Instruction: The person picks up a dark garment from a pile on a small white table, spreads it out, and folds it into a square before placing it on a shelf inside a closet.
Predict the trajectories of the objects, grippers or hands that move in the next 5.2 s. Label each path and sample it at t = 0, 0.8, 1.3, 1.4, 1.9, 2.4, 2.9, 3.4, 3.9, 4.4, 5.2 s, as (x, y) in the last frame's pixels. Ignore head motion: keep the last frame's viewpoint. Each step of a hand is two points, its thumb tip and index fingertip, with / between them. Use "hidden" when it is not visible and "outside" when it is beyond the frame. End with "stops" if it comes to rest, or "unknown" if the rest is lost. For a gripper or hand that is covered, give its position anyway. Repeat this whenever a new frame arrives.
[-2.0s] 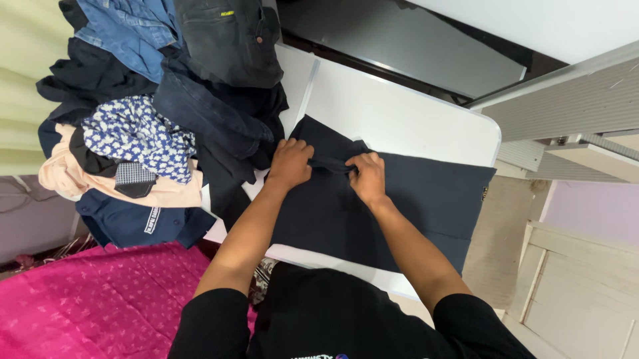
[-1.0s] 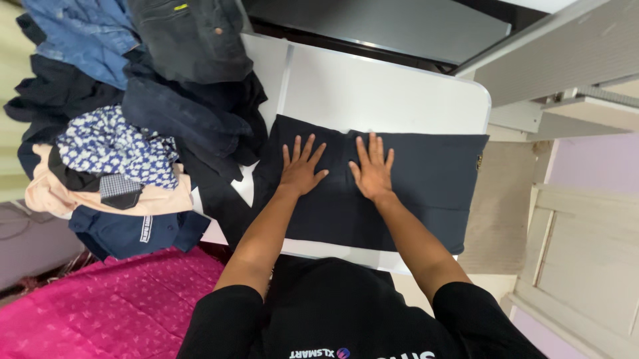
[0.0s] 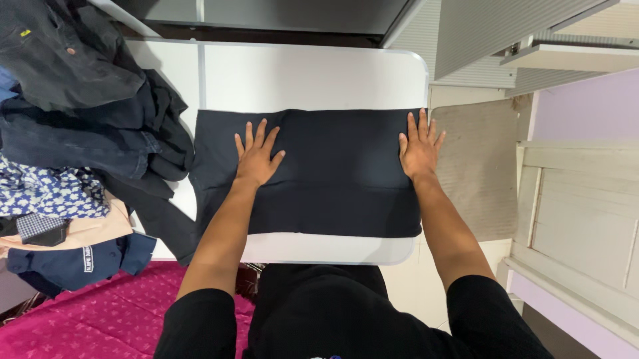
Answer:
dark navy garment: (312, 174) (317, 181) (311, 198) (309, 199) (304, 205) (311, 202) (327, 201) (327, 195) (327, 196) (329, 202) (299, 211)
left hand: (283, 153)/(276, 128) (267, 135)/(267, 128) (261, 172)/(261, 166) (261, 182)/(261, 175) (281, 199)/(283, 191) (314, 205)/(314, 194) (401, 192)/(403, 178) (411, 196)/(415, 170) (411, 196)/(414, 171) (395, 202)/(398, 177) (264, 219)/(261, 202)
right hand: (400, 135)/(409, 115) (417, 137)/(423, 131) (418, 179)/(420, 174) (416, 187)/(417, 184) (409, 203)/(409, 200) (419, 209)/(417, 205) (437, 188)/(440, 182) (431, 157)/(427, 166) (450, 170)/(440, 172) (436, 188)/(440, 182) (326, 212)/(324, 201)

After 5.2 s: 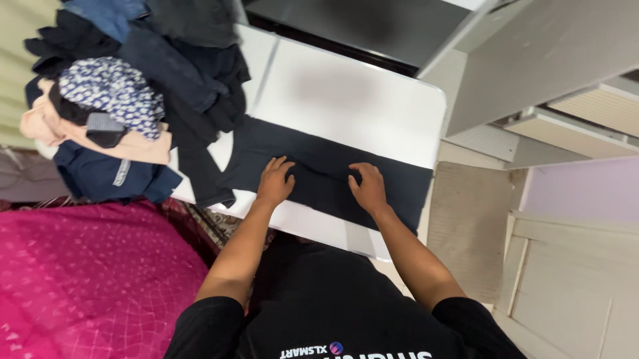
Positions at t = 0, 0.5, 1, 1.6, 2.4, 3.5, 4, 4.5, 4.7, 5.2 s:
left hand: (291, 177)/(292, 163) (247, 162)/(244, 147) (249, 153)/(248, 140) (251, 148)/(236, 149) (248, 140)/(242, 147) (243, 147)/(239, 145) (249, 149)/(235, 148) (248, 148)/(241, 141) (242, 142)/(235, 132) (254, 142)/(249, 131)
right hand: (350, 177)/(351, 166) (306, 173)/(308, 162) (303, 154)/(306, 139) (303, 159)/(309, 142) (296, 160)/(303, 148) (248, 129)/(248, 119) (296, 159)/(302, 142) (305, 172)/(317, 154) (300, 169)/(312, 151) (284, 161)/(290, 144)

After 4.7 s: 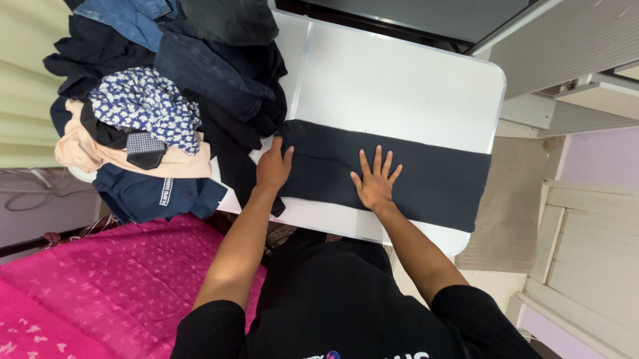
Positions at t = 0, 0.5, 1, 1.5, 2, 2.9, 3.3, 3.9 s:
dark navy garment: (381, 176) (390, 176) (403, 179) (415, 184) stops
left hand: (291, 150)/(280, 138) (309, 152)/(301, 140) (357, 176)/(363, 159) (359, 173)/(359, 156) (364, 200)/(361, 168) (337, 210)/(345, 189) (350, 213)/(354, 186) (355, 165)/(356, 149)
right hand: (351, 174)/(361, 152) (333, 167)/(338, 146) (359, 150)/(355, 149) (403, 170)/(402, 160) (394, 199)/(413, 172) (401, 189)/(415, 170) (403, 176)/(411, 169) (406, 152)/(414, 138)

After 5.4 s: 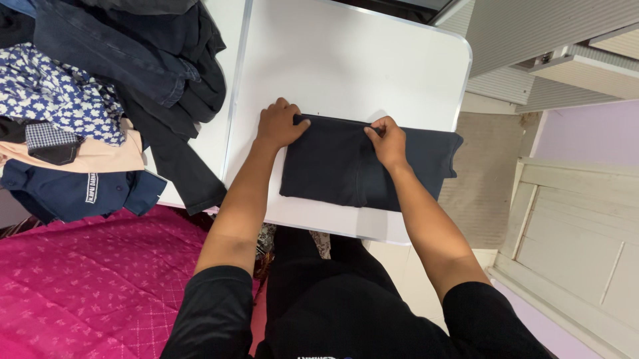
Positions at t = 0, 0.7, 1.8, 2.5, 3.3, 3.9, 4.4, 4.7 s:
dark navy garment: (367, 164) (366, 164) (332, 139) (366, 141) (400, 135) (393, 139) (357, 150) (350, 148)
left hand: (306, 124)/(295, 118) (295, 160)/(280, 135) (270, 151)/(264, 122) (313, 117)/(311, 81) (420, 100)/(414, 100) (392, 107)/(389, 101) (320, 139)/(314, 139) (319, 158)/(307, 151)
right hand: (367, 130)/(375, 128) (344, 172)/(352, 149) (299, 141)/(305, 122) (346, 148)/(345, 115) (428, 154)/(445, 128) (432, 159)/(445, 140) (401, 152)/(412, 139) (383, 175)/(394, 170)

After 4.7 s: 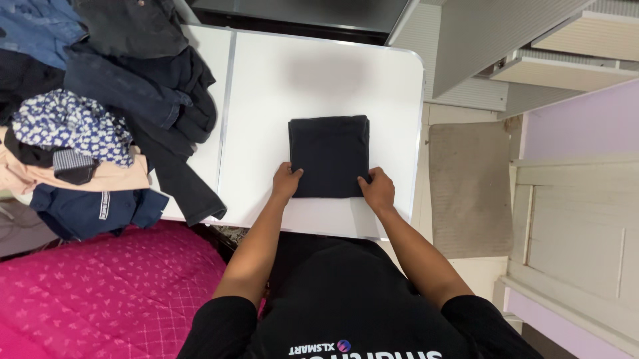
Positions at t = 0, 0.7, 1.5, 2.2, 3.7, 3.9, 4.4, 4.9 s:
left hand: (301, 169)/(291, 165) (300, 171)/(296, 178) (297, 149)/(287, 149) (298, 122)/(294, 126) (329, 186)/(323, 165) (317, 179)/(308, 159) (300, 151)/(285, 152) (297, 154)/(289, 131)
right hand: (360, 178)/(370, 173) (365, 175)/(368, 180) (358, 151)/(368, 146) (359, 126)/(370, 120) (335, 180)/(338, 161) (342, 178)/(347, 159) (349, 144)/(367, 138) (353, 146)/(360, 134)

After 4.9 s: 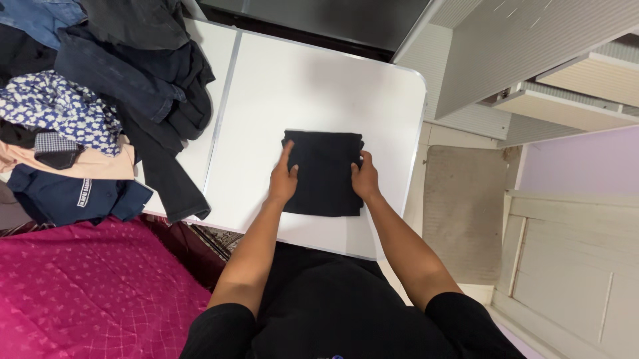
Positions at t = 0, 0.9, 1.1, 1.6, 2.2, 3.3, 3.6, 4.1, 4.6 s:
dark navy garment: (323, 173) (372, 210) (392, 226) (469, 264) outside outside outside outside outside
left hand: (296, 166)/(290, 142) (342, 197)/(346, 171) (361, 210)/(368, 182) (435, 244)/(450, 216) (609, 279)/(628, 245) outside outside outside outside
right hand: (354, 163)/(362, 151) (419, 206)/(424, 186) (439, 225)/(447, 204) (522, 274)/(534, 252) outside outside outside outside outside

